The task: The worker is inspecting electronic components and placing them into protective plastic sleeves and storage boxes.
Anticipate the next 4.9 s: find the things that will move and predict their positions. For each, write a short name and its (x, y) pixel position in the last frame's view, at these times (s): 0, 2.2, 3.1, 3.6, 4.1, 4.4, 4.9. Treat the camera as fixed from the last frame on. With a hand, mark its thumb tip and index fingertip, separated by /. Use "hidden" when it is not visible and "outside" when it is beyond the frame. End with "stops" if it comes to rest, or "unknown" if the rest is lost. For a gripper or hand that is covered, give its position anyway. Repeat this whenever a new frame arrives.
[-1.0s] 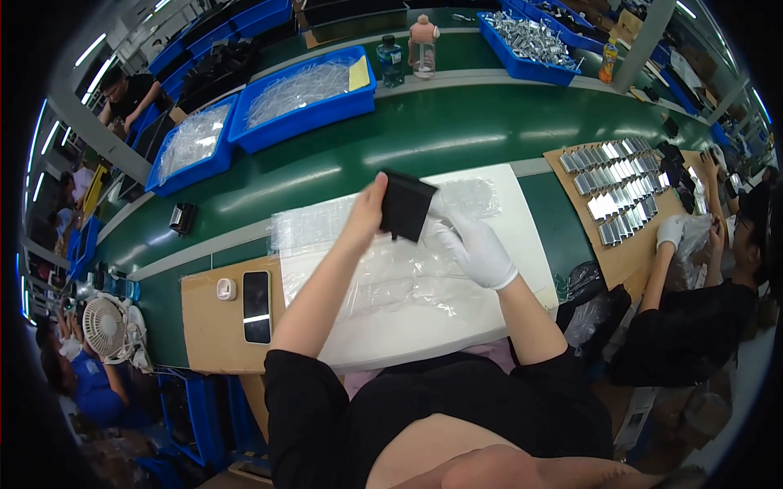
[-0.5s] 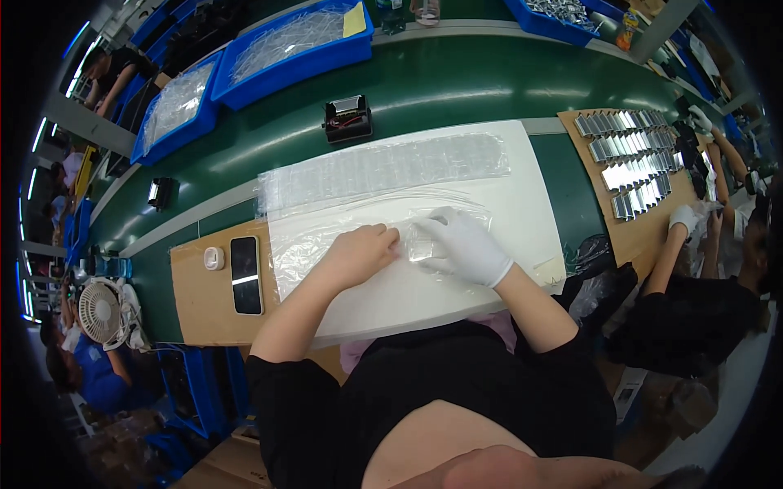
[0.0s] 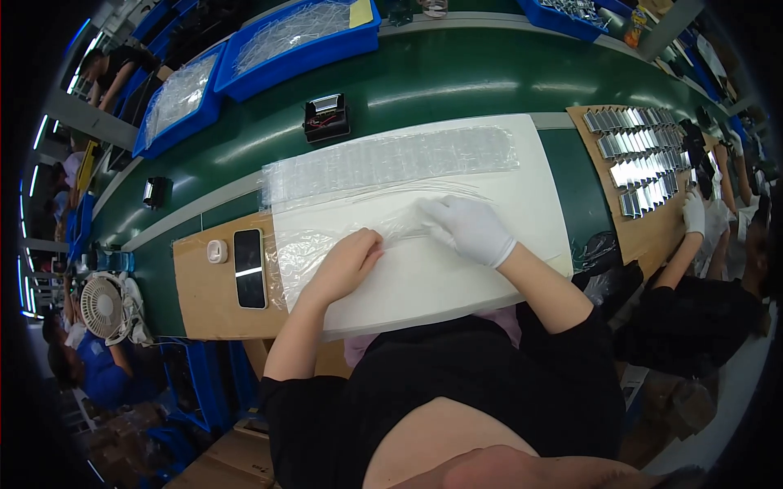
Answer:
thin empty clear plastic film: (389, 237) (391, 258) (398, 259) (618, 270) hidden hidden hidden
left hand: (378, 254)/(377, 247) (392, 245)/(389, 222) (386, 252)/(377, 228) (390, 249)/(386, 223) (386, 247)/(374, 218) (372, 253)/(358, 221) (335, 248)/(324, 220)
right hand: (431, 230)/(426, 203) (408, 243)/(403, 221) (410, 273)/(398, 255) (600, 275)/(608, 278) (545, 274)/(552, 272) (526, 263)/(537, 256) (524, 252)/(531, 248)

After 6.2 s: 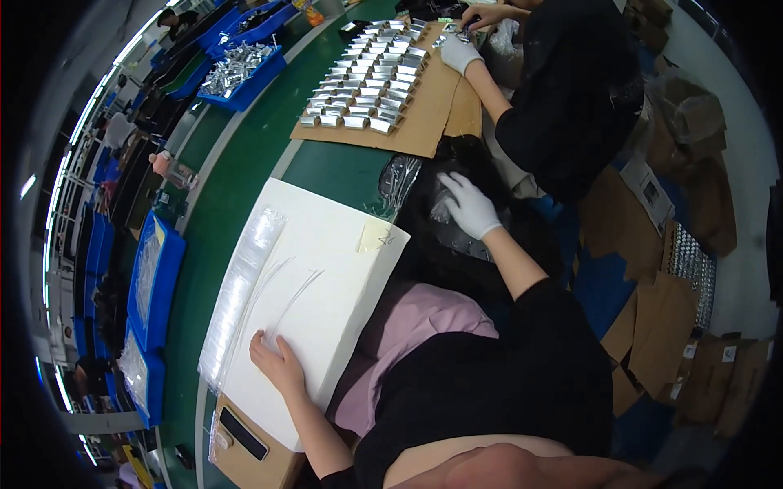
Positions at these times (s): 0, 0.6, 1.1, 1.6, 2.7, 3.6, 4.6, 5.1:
black box-shaped electronic housing: (352, 31) (352, 31) (352, 31) (352, 31) (352, 31) (352, 31) (352, 31) (256, 159)
left hand: (279, 341)/(262, 332) (283, 351)/(264, 344) (284, 347)/(265, 340) (284, 338)/(266, 332) (287, 284)/(238, 296) (261, 294)/(240, 302) (263, 236)/(258, 226) (258, 172)/(253, 155)
right hand: (455, 200)/(451, 178) (381, 175)/(379, 170) (443, 231)/(441, 235) (453, 189)/(446, 185) (234, 241)/(224, 255) (246, 272)/(237, 262) (281, 169)/(282, 170) (272, 177)/(274, 180)

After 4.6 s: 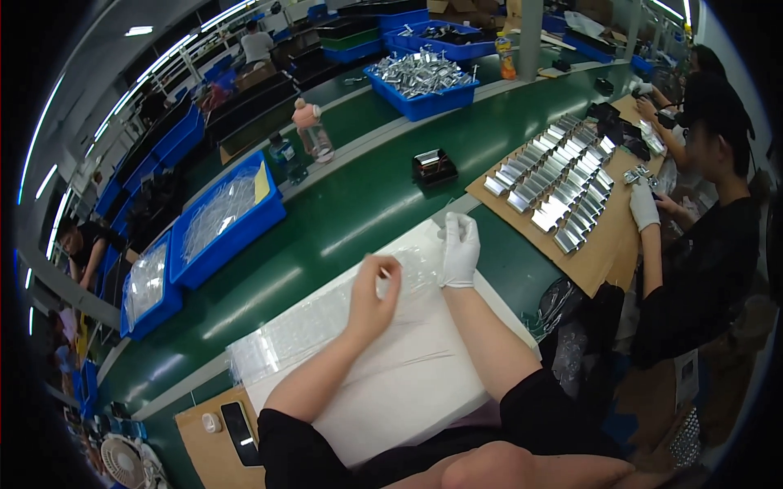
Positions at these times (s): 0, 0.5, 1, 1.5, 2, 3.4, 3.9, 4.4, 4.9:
black box-shaped electronic housing: (433, 169) (414, 180) (351, 245) (353, 261) (350, 269) (172, 369) stops
small clear cover plate: (448, 214) (431, 213) (391, 227) (393, 233) (389, 249) hidden hidden hidden hidden
long plastic strip of clear plates: hidden hidden hidden hidden hidden (335, 312) (335, 306) (353, 361) (361, 368)
left hand: (400, 279)/(403, 266) (405, 194)/(409, 174) (331, 234)/(347, 231) (346, 239)/(371, 238) (353, 236)/(375, 239) (370, 316)/(351, 272) (341, 317)/(322, 282) (352, 383)/(347, 362) (364, 374)/(357, 354)
right hand: (449, 217)/(446, 218) (432, 218)/(430, 220) (408, 227)/(403, 224) (397, 248)/(395, 246) (392, 254)/(391, 261) (385, 305)/(367, 256) (388, 296)/(372, 259) (427, 326)/(420, 309) (421, 315)/(422, 300)

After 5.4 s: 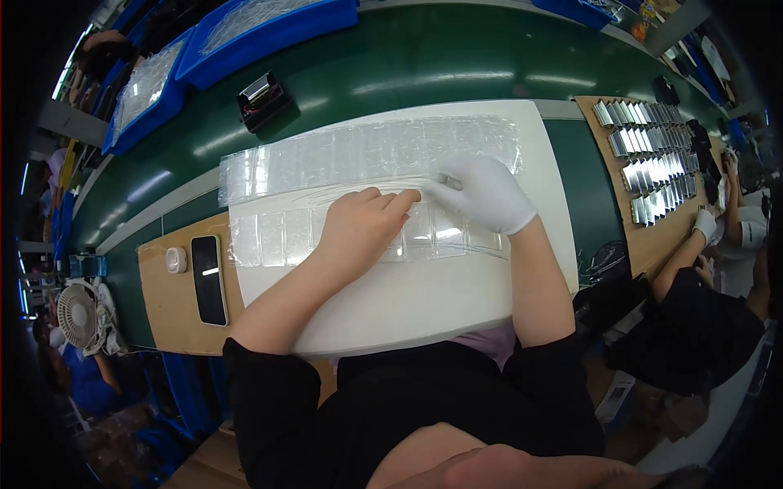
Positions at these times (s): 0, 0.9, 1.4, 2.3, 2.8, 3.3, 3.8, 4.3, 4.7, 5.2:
long plastic strip of clear plates: (391, 230) (387, 234) (383, 231) (376, 232) (376, 234) (377, 236) (380, 228) (379, 224) (380, 221) (376, 233)
left hand: (399, 217)/(407, 200) (400, 222)/(408, 208) (398, 206)/(399, 191) (411, 203)/(416, 188) (415, 207)/(413, 194) (432, 197)/(431, 184) (454, 186)/(455, 176) (479, 180)/(479, 168) (496, 167)/(486, 157) (427, 200)/(414, 186)
right hand: (437, 187)/(452, 189) (431, 225)/(425, 196) (429, 196)/(429, 189) (461, 230)/(470, 229) (465, 233)/(475, 233) (456, 246)/(465, 247) (455, 239)/(466, 245) stops

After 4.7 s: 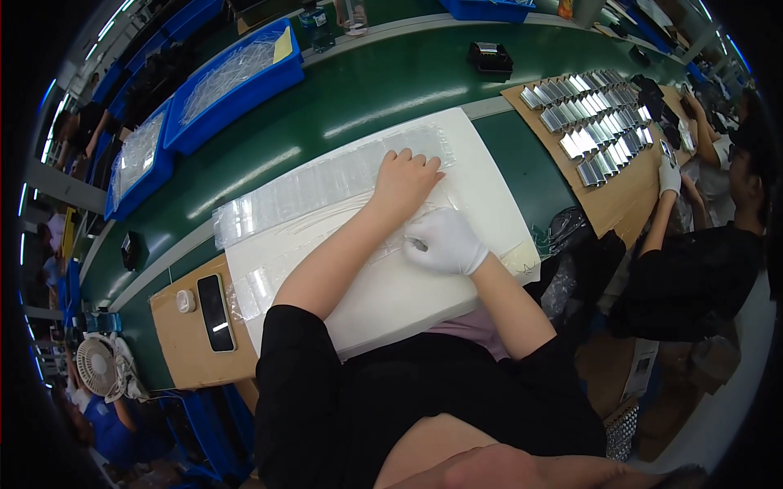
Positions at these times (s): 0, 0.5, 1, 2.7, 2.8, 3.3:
long plastic strip of clear plates: (349, 241) (348, 252) (350, 252) (350, 272) (352, 271) (356, 268)
left hand: (438, 173)/(428, 167) (385, 215)/(372, 206) (374, 242)/(367, 216) (382, 319)/(377, 281) (385, 319)/(381, 281) (393, 325)/(384, 282)
right hand: (412, 242)/(422, 245) (411, 242)/(423, 244) (411, 193)/(404, 185) (377, 237)/(365, 233) (375, 238)/(362, 235) (359, 246)/(348, 243)

